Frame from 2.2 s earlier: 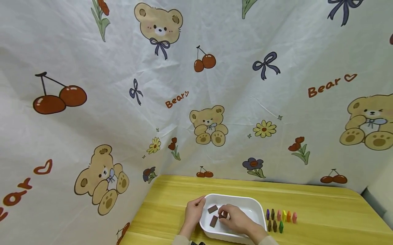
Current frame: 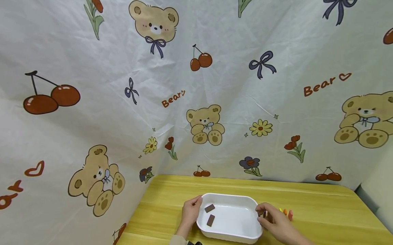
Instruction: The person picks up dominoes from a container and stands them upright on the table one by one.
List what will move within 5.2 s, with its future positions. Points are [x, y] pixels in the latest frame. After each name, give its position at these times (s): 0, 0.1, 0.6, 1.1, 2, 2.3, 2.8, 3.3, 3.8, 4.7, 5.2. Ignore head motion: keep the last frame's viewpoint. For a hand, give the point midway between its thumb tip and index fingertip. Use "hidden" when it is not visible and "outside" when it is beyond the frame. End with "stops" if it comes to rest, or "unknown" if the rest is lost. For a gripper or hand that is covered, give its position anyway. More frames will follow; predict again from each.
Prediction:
brown domino: [261, 212] [263, 213] [273, 214] [281, 216] [284, 224] stops
right hand: [259, 217] [262, 218] [273, 217] [282, 218] [284, 226] [285, 226] [286, 223] [271, 217] [253, 217] [237, 221] [230, 220]

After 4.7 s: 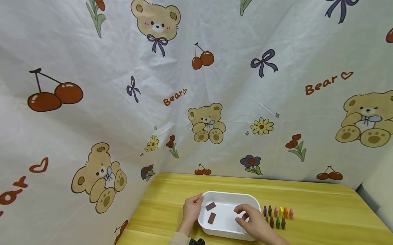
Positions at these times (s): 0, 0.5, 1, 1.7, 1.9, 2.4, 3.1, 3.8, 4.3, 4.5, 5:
brown domino: [212, 218] [212, 218] [212, 218] [212, 218] [212, 218] [213, 218] [214, 215] [216, 208] [223, 208] [226, 209] [234, 212]
right hand: [238, 219] [231, 218] [224, 216] [217, 219] [214, 220] [213, 223] [213, 221] [216, 213] [224, 213] [226, 214] [234, 217]

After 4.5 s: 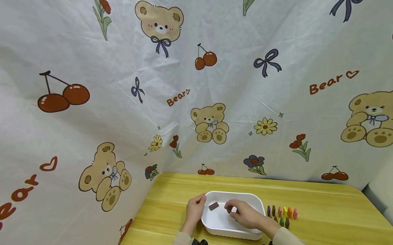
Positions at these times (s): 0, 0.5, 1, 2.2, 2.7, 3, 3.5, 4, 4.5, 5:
brown domino: [229, 209] [237, 212] [250, 209] [287, 210] [294, 218] [293, 222] stops
right hand: [229, 214] [237, 216] [251, 212] [289, 211] [296, 217] [296, 222] [297, 226] [295, 224] [293, 219] [281, 213]

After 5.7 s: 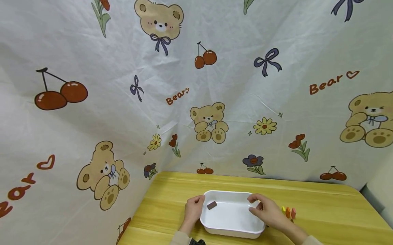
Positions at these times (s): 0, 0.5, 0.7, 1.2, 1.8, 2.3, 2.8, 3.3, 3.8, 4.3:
brown domino: [212, 205] [212, 205] [212, 205] [212, 205] [212, 205] [213, 208] [214, 210] [214, 207] [220, 207] [226, 208]
right hand: [251, 207] [233, 209] [226, 210] [216, 209] [213, 208] [214, 211] [213, 214] [214, 212] [221, 209] [227, 212]

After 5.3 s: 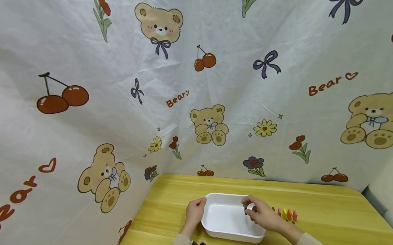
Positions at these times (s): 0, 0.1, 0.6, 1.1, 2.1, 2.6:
brown domino: [246, 207] [248, 208] [259, 207] [271, 209] [295, 215] [299, 223]
right hand: [246, 210] [249, 210] [261, 208] [273, 209] [300, 215] [302, 224]

